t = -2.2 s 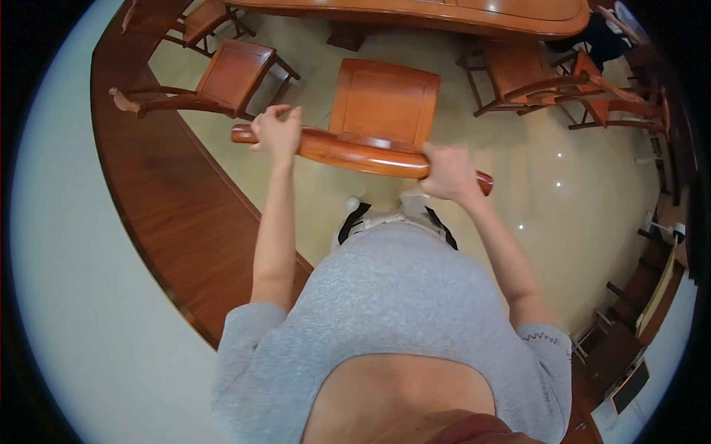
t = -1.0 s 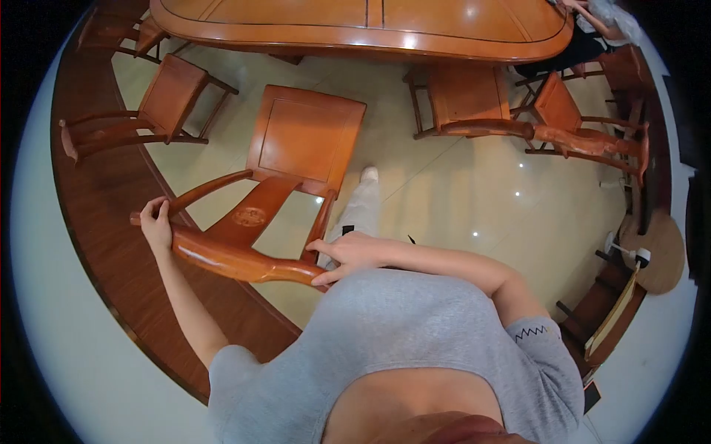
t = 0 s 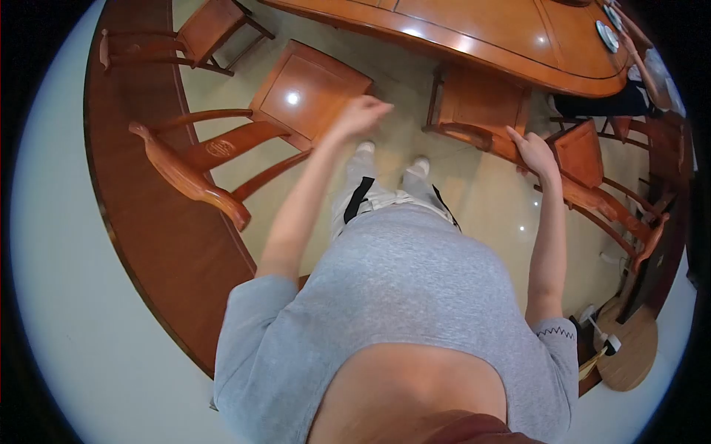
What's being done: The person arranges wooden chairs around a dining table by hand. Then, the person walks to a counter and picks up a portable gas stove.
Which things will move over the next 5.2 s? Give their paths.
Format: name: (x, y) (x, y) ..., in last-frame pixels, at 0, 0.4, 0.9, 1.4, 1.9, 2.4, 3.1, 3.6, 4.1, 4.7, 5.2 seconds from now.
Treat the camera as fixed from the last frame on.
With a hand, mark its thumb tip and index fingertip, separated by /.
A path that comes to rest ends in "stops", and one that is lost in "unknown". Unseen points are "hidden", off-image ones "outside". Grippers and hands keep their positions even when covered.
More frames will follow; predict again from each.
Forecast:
wooden dining chair: (483, 122) (491, 150) (480, 198) (466, 231) (477, 235) (477, 231) (471, 260) (455, 293) (443, 371) stops
left hand: (388, 105)/(381, 111) (488, 166)/(488, 179) (462, 247)/(460, 249) (440, 270)/(440, 275) (446, 267)/(448, 273) (442, 249)/(447, 253) (415, 257)/(417, 261) (407, 319)/(411, 321) (402, 360)/(404, 354) (410, 366)/(412, 362) (390, 396)/(395, 390)
right hand: (511, 126)/(519, 156) (496, 189)/(503, 210) (472, 282)/(476, 283) (449, 313)/(459, 313) (460, 308)/(469, 304) (463, 295)/(470, 289) (466, 288)/(471, 277) (451, 284)/(463, 265) (395, 373)/(389, 369) (368, 390)/(361, 386) (342, 419)/(337, 417)

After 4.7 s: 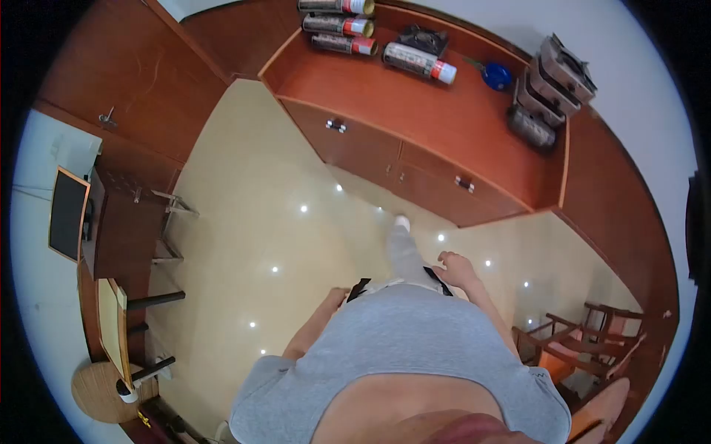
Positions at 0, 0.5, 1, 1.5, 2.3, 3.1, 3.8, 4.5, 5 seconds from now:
portable gas stove with canister: (336, 6) (336, 6) (336, 6) (336, 6) outside (365, 75) (388, 103) (393, 103) (397, 102)
left hand: (352, 290)/(353, 293) (323, 219)/(318, 227) (277, 104)/(278, 109) outside/(285, 5) outside (325, 61)/(331, 55) (362, 79)/(371, 75) (369, 79)/(382, 79) (370, 78)/(383, 79)
right hand: (435, 273)/(442, 265) (389, 139)/(395, 136) (349, 84)/(359, 85) outside outside (392, 79)/(387, 85) (400, 120)/(398, 121) (391, 119)/(396, 121) (393, 120)/(397, 120)

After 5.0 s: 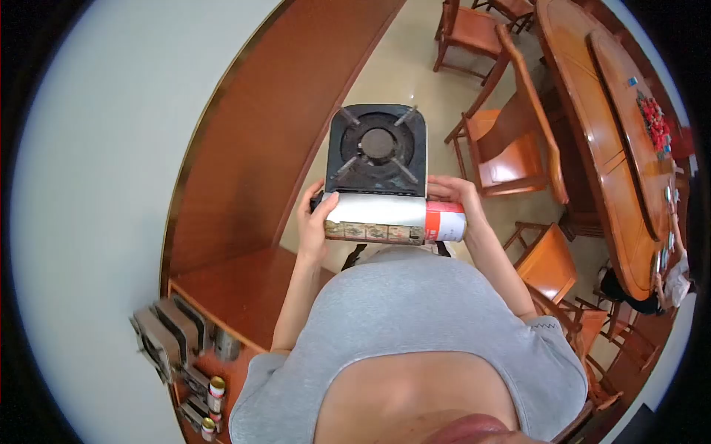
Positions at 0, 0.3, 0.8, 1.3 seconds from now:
portable gas stove with canister: (379, 173) (378, 173) (383, 183) (368, 183)
left hand: (334, 194)/(328, 180) (334, 200)/(329, 183) (337, 206)/(332, 185) (314, 194)/(318, 170)
right hand: (443, 178)/(424, 178) (443, 177)/(426, 175) (450, 195)/(434, 187) (432, 215)/(421, 204)

